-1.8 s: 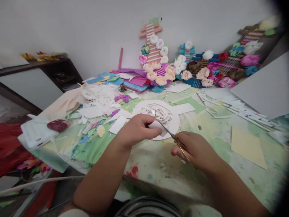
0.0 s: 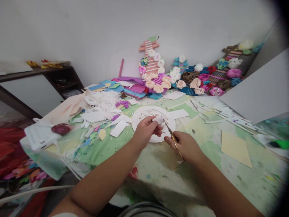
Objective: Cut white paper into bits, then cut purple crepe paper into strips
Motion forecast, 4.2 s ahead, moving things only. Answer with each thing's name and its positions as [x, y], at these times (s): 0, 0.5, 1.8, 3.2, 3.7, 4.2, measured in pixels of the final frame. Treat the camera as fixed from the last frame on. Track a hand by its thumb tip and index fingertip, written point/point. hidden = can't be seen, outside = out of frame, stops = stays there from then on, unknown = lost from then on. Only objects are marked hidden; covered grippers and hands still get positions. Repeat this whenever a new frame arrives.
gold-handled scissors: [172, 134] [169, 136] [195, 121] [170, 127] [167, 132] [167, 134]
small white paper piece: [158, 120] [156, 119] [159, 126] [152, 114] [154, 117] [156, 117]
left hand: [159, 122]/[160, 120] [158, 121]/[158, 118] [157, 130]/[160, 129] [152, 115]/[151, 114] [155, 119]/[155, 120] [158, 120]/[156, 122]
right hand: [167, 139]/[176, 145] [164, 141]/[172, 148] [178, 123]/[180, 124] [164, 132]/[173, 137] [163, 138]/[172, 142] [162, 139]/[171, 144]

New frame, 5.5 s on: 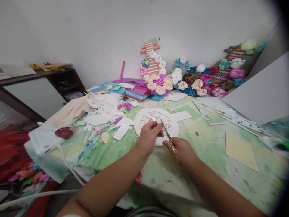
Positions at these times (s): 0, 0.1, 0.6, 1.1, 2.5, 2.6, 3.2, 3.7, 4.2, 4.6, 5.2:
gold-handled scissors: [170, 139] [168, 139] [185, 129] [185, 130] [177, 107] [182, 111] [179, 138] [174, 139] [185, 141] [206, 146] [201, 129]
small white paper piece: [159, 122] [157, 121] [165, 129] [169, 137] [165, 132] [162, 129] [162, 125] [167, 129] [181, 127] [196, 136] [176, 131]
left hand: [162, 125]/[159, 129] [160, 123]/[157, 127] [166, 128]/[163, 133] [171, 132]/[170, 137] [169, 131]/[168, 136] [165, 128]/[165, 133] [165, 127]/[166, 130] [169, 132]/[166, 139] [184, 131]/[175, 139] [199, 138]/[191, 143] [176, 137]/[176, 138]
right hand: [164, 142]/[172, 151] [164, 143]/[172, 152] [173, 132]/[174, 137] [172, 135]/[175, 135] [171, 109]/[174, 113] [176, 112]/[179, 118] [172, 142]/[179, 146] [170, 143]/[176, 150] [179, 141]/[183, 153] [204, 145]/[196, 157] [181, 134]/[188, 135]

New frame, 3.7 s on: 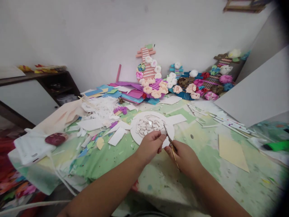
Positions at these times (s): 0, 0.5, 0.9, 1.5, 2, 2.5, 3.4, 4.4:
gold-handled scissors: [171, 142] [181, 144] [201, 149] [195, 132] [190, 133] [177, 134] [170, 141] [164, 138]
small white paper piece: [163, 133] [177, 131] [191, 139] [173, 135] [167, 141] [161, 146] [146, 129] [154, 123]
left hand: [165, 135]/[162, 142] [180, 135]/[172, 142] [194, 141]/[187, 146] [173, 141]/[172, 142] [170, 190]/[174, 170] [162, 148]/[159, 151] [146, 131]/[145, 135] [155, 122]/[155, 125]
right hand: [166, 147]/[173, 153] [176, 145]/[179, 156] [199, 148]/[192, 160] [177, 138]/[184, 138] [175, 131]/[178, 136] [168, 138]/[171, 144] [162, 142]/[167, 148] [159, 140]/[166, 146]

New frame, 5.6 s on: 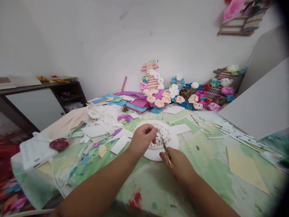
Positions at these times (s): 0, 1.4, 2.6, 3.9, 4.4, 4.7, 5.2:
gold-handled scissors: [165, 149] [175, 144] [161, 122] [174, 146] stops
small white paper piece: [157, 129] [155, 130] [146, 123] [161, 138] [160, 135] stops
left hand: [157, 130]/[157, 134] [156, 129]/[154, 133] [146, 122]/[146, 125] [162, 137]/[157, 136] [165, 136]/[166, 137] [163, 135]/[163, 138] [163, 136]/[163, 140]
right hand: [162, 153]/[166, 159] [168, 147]/[174, 155] [158, 130]/[159, 127] [168, 148]/[174, 155] [168, 151]/[177, 158] [167, 151]/[180, 159] [167, 152]/[178, 160]

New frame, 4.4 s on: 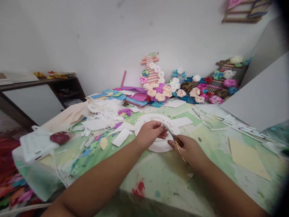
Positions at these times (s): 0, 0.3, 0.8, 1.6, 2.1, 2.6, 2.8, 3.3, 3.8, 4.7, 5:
gold-handled scissors: [175, 139] [174, 138] [175, 139] [174, 139] [173, 142] [181, 137] [181, 137] [176, 138] [175, 139] stops
left hand: [168, 126]/[168, 128] [166, 126]/[165, 129] [165, 127]/[165, 130] [165, 128]/[164, 131] [164, 128]/[164, 130] [161, 127]/[160, 129] [164, 126]/[162, 130] [162, 123]/[159, 124] stops
right hand: [170, 142]/[179, 148] [170, 142]/[182, 150] [170, 143]/[181, 150] [169, 144]/[180, 150] [169, 145]/[180, 151] [174, 139]/[186, 148] [174, 139]/[185, 147] [172, 142]/[182, 148] [170, 143]/[181, 150] [168, 144]/[177, 152] [168, 144]/[177, 152]

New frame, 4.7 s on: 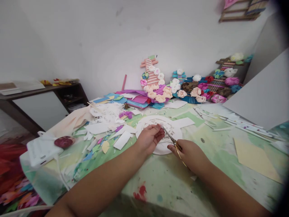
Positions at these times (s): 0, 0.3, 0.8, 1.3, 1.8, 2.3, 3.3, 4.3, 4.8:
gold-handled scissors: [174, 142] [175, 142] [173, 144] [182, 136] [175, 122] [159, 108] [166, 120] [207, 131] [213, 143]
small white paper piece: [162, 126] [162, 126] [162, 127] [161, 127] [160, 129] [148, 121] hidden hidden hidden
left hand: [160, 125]/[159, 128] [161, 125]/[160, 128] [160, 125]/[160, 127] [161, 125]/[160, 128] [160, 128]/[158, 133] [149, 124]/[147, 128] [146, 121]/[146, 120] [150, 120]/[151, 121] [153, 121]/[158, 116]
right hand: [169, 146]/[179, 154] [169, 146]/[179, 154] [168, 147]/[177, 154] [172, 136]/[179, 146] [161, 131]/[166, 131] [155, 119]/[158, 119] [162, 125]/[171, 128] [198, 131]/[207, 141] [205, 144]/[214, 155]

